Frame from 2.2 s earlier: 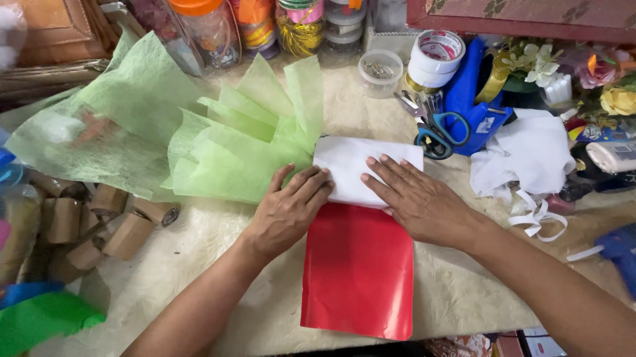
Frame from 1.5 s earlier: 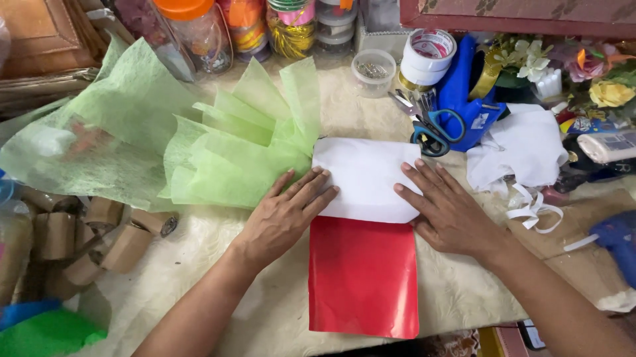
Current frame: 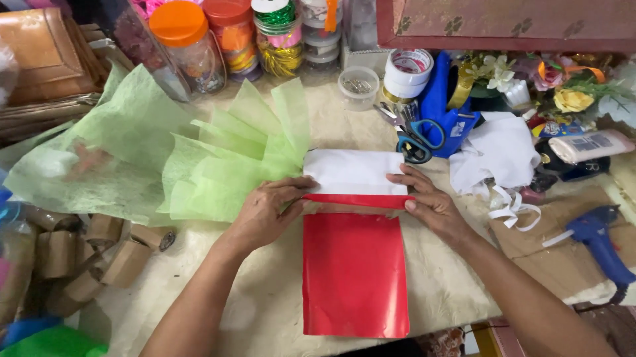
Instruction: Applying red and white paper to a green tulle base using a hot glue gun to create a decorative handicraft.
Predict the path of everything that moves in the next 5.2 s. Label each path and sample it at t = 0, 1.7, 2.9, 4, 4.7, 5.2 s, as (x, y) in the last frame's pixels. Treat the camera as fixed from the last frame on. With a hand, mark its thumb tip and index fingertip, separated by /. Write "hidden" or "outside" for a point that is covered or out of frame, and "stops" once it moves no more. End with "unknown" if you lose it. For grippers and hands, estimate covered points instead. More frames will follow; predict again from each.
blue hot glue gun: (594, 232) hidden (334, 230) (352, 234) (386, 235) (402, 239)
left hand: (307, 203)/(310, 199) (308, 193)/(311, 193) (305, 194)/(313, 191) stops

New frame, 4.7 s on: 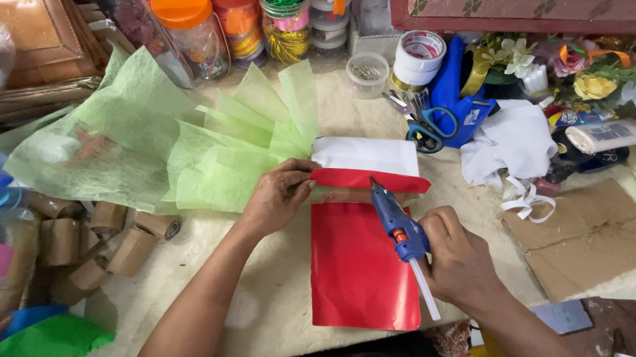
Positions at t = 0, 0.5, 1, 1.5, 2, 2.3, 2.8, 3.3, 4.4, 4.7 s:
blue hot glue gun: (399, 225) (416, 229) (445, 229) (456, 225) (452, 227) (443, 225) (463, 230) (461, 225) (464, 232) (456, 228)
right hand: (412, 242)/(423, 233) (431, 249)/(432, 231) (465, 248)/(467, 243) (461, 245)/(475, 236) (454, 243)/(469, 234) (452, 243)/(458, 229) (461, 242)/(480, 242) (457, 239)/(470, 225) (461, 245)/(472, 229) (453, 240)/(463, 228)

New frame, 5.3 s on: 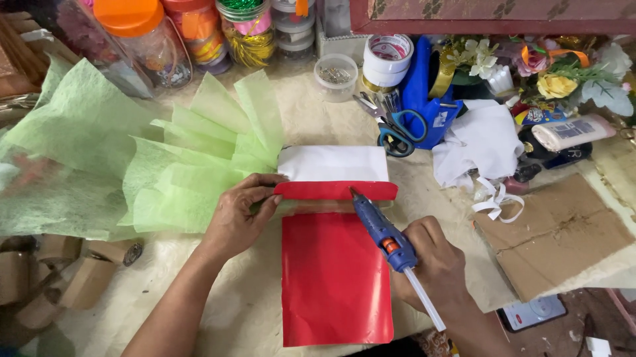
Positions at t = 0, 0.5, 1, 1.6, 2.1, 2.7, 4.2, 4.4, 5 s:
blue hot glue gun: (385, 235) (549, 236) (577, 214) (579, 219) stops
red and white wrapping paper: (333, 174) (334, 174) (334, 175) (334, 189) stops
left hand: (279, 196)/(288, 197) (278, 196)/(282, 203) (276, 198)/(284, 199) (277, 213)/(292, 202) (276, 213)/(290, 200) (272, 184)/(290, 173) (340, 244)/(324, 191) (328, 216)/(321, 193) (297, 206)/(303, 189)
right hand: (406, 252)/(406, 248) (550, 259)/(574, 242) (575, 242)/(603, 222) (318, 148)/(298, 137) (306, 176)/(284, 161) (304, 187)/(280, 172) (381, 165)/(363, 154) (362, 162)/(347, 147) (328, 206)/(318, 167)

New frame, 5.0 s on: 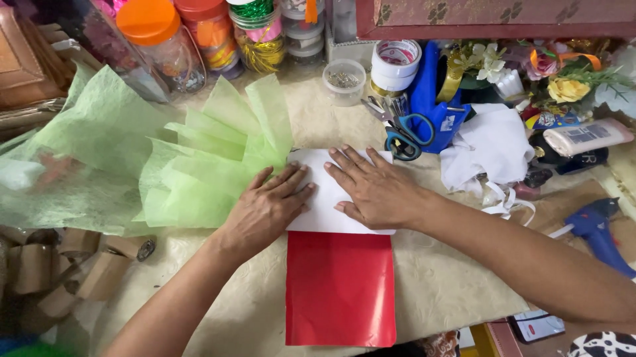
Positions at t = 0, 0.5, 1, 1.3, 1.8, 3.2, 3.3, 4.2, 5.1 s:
left hand: (307, 206)/(312, 189) (311, 211)/(316, 185) (312, 211)/(317, 185) (312, 211)/(317, 186) (312, 211)/(318, 185) (301, 210)/(317, 189) (301, 209)/(318, 189) (292, 207)/(320, 191) (271, 212)/(307, 195)
right hand: (337, 207)/(328, 168) (335, 215)/(332, 168) (355, 218)/(349, 168) (359, 220)/(352, 169) (372, 215)/(365, 171) (378, 215)/(372, 177) (373, 218)/(370, 177) (373, 215)/(363, 179) (580, 234)/(590, 217)

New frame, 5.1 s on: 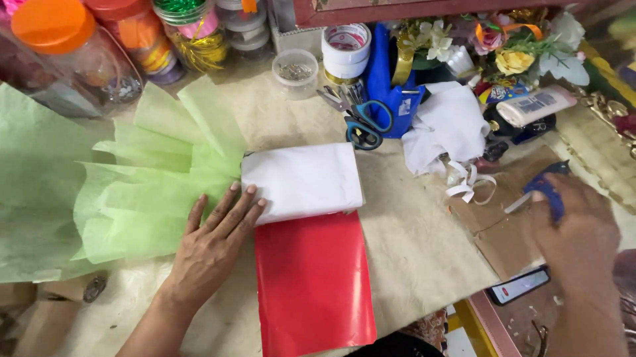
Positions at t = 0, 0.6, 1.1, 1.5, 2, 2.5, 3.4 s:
blue hot glue gun: (547, 189) (546, 186) (458, 218) (349, 257) (276, 266) (274, 268) (302, 263)
left hand: (226, 225)/(262, 201) (232, 223)/(260, 199) (254, 222)/(249, 194) (244, 219)/(247, 201) (239, 219)/(246, 201) stops
right hand: (534, 200)/(541, 183) (537, 209)/(555, 201) unknown

